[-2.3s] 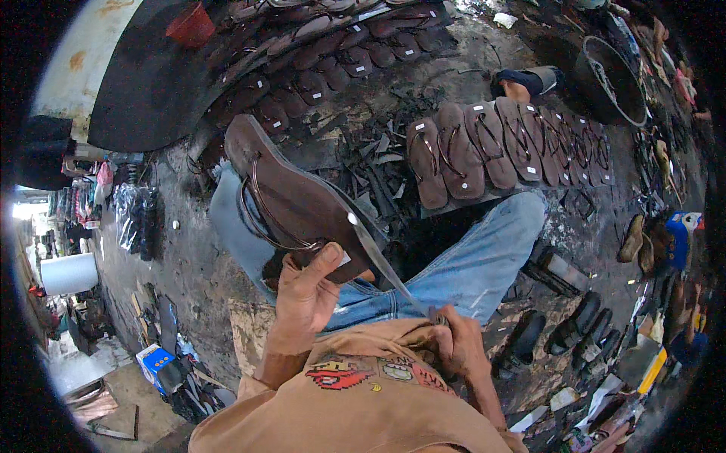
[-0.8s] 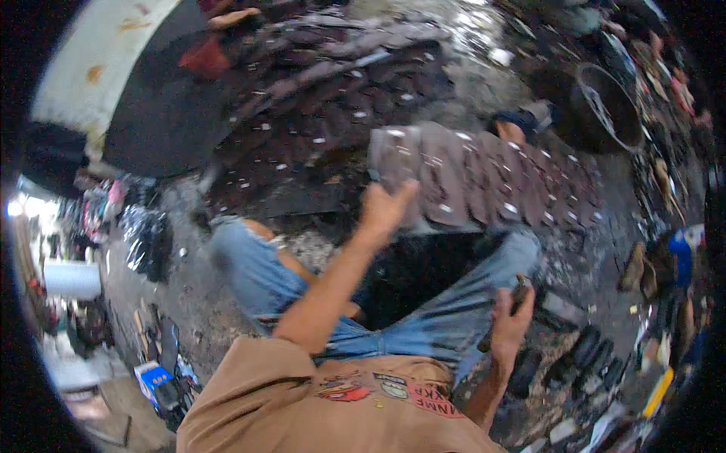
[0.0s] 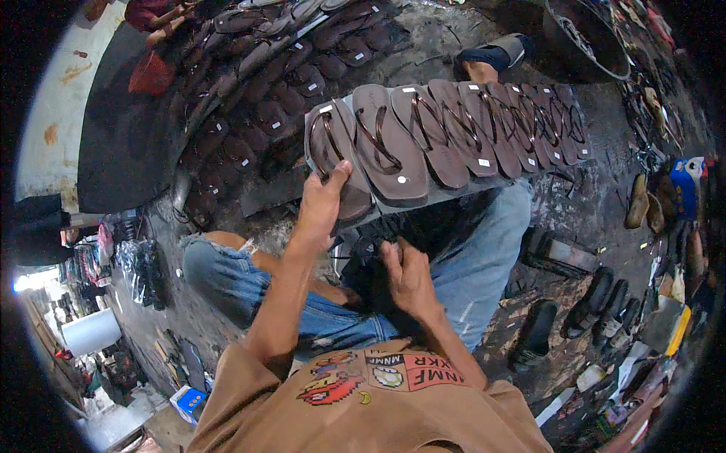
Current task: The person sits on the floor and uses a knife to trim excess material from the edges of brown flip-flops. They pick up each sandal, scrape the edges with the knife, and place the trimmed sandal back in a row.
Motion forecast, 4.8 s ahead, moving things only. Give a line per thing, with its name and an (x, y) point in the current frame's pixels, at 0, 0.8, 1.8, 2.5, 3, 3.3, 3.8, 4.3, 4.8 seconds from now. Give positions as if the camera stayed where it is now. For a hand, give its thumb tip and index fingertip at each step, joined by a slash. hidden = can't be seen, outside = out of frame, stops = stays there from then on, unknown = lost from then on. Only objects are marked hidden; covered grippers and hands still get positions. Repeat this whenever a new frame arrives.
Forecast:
long knife: (398, 243) (360, 136) (390, 186) (285, 229) (382, 270) (368, 346) (374, 323) (380, 299) (304, 235)
brown flip-flop: (336, 159) (338, 167) (289, 316) (288, 322) (269, 353) (289, 385) (247, 316) (268, 262) (281, 261)
brown flip-flop: (388, 145) (389, 152) (387, 180) stops
left hand: (345, 160)/(348, 167) (341, 170)/(355, 176) (223, 246)/(247, 231) (248, 275)/(258, 251) (275, 354)/(275, 308) (302, 376)/(304, 347) (282, 339)/(280, 308) (300, 299)/(298, 266) (329, 313)/(320, 282)
right hand: (383, 249)/(389, 250) (369, 199)/(374, 184) (403, 285)/(401, 263) (363, 301)/(372, 286) (407, 309)/(402, 293) (434, 383)/(432, 362) (386, 249)/(386, 263) (429, 358)/(433, 342) (380, 291)/(393, 282)

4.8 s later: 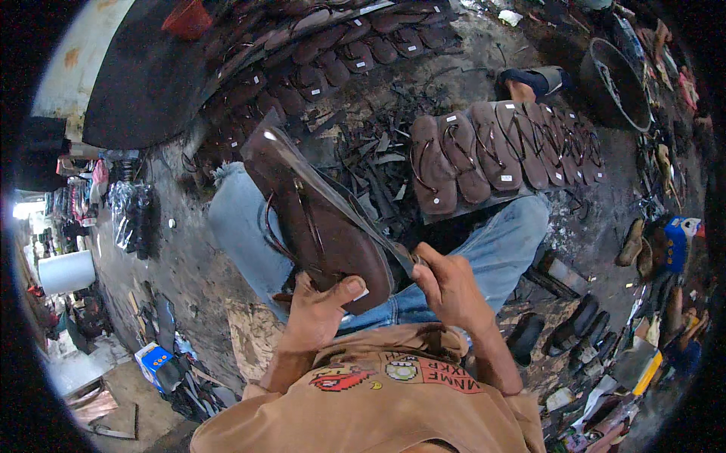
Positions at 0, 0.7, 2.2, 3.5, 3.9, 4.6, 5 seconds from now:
long knife: (340, 202) hidden (288, 207) (519, 237) (576, 203) (434, 233) (407, 136)
brown flip-flop: (318, 221) (344, 236) (309, 289) (257, 61) hidden hidden hidden
brown flip-flop: (431, 165) (431, 165) (431, 165) (431, 165) (431, 165) (395, 130) (403, 125)
left hand: (359, 283)/(352, 250) (356, 315)/(336, 278) (315, 243)/(319, 222) (319, 119)/(315, 83) (433, 164)/(387, 157) (401, 146)/(388, 149) (408, 144)/(394, 142)
right hand: (409, 270)/(419, 264) (323, 118)/(325, 129) (361, 212)/(354, 176) (518, 240)/(496, 241) (551, 248)/(527, 247) (426, 263)/(429, 269) (414, 203)/(418, 206)

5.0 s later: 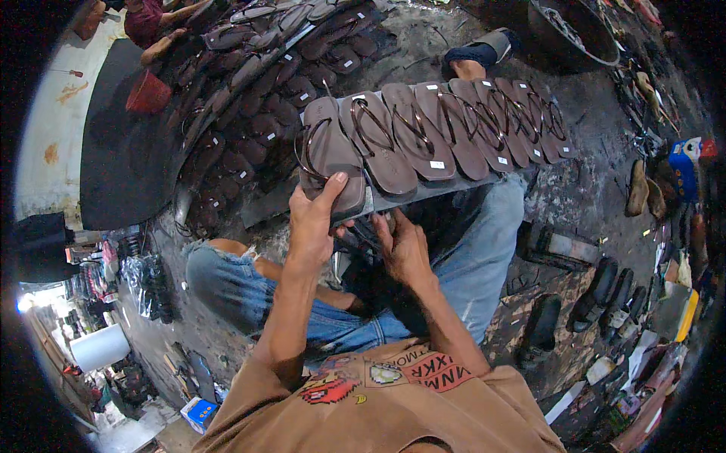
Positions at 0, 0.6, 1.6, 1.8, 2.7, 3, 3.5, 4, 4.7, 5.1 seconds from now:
long knife: (354, 159) (372, 218) (296, 131) (300, 186) (317, 256) (335, 263) (236, 242) (368, 102) (356, 252) (294, 249)
brown flip-flop: (334, 156) (339, 158) (277, 303) (283, 340) (249, 357) (253, 351) (243, 333) (126, 156) (233, 274) (250, 264)
left hand: (343, 174)/(335, 173) (345, 178)/(333, 175) (241, 222)/(271, 205) (246, 236)/(290, 246) (228, 259)/(248, 245) (243, 271)/(257, 253) (250, 269)/(255, 251) (204, 244)/(209, 222) (284, 273)/(287, 252) (300, 289)/(297, 267)
right hand: (377, 224)/(386, 223) (356, 192)/(361, 181) (295, 236)/(301, 215) (302, 206)/(292, 180) (392, 320)/(391, 310) (389, 316)/(397, 305) (305, 251)/(324, 239) (388, 161)/(379, 175) (415, 311)/(424, 304) (378, 296)/(392, 285)

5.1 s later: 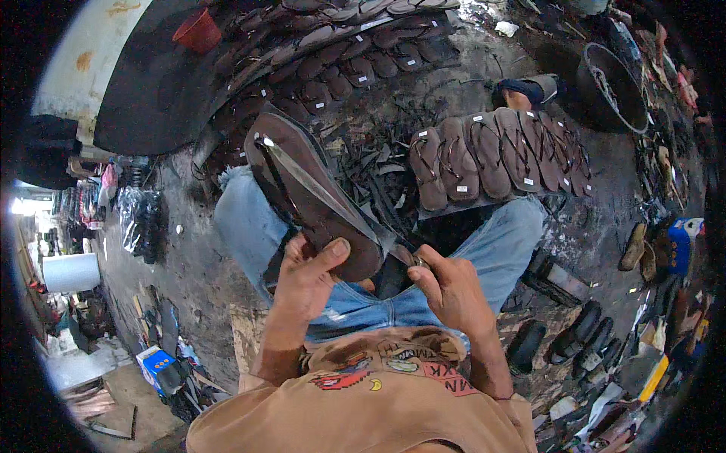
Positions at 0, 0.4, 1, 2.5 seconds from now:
long knife: (338, 206) (309, 184) (370, 88) (272, 172)
brown flip-flop: (312, 198) (312, 200) (322, 217) (316, 272)
left hand: (341, 243)/(340, 223) (338, 254)/(337, 228) (339, 251)/(330, 232) (288, 202)/(296, 189)
right hand: (410, 270)/(422, 265) (377, 234)/(383, 225) (342, 157)/(336, 166) (338, 227)/(357, 212)

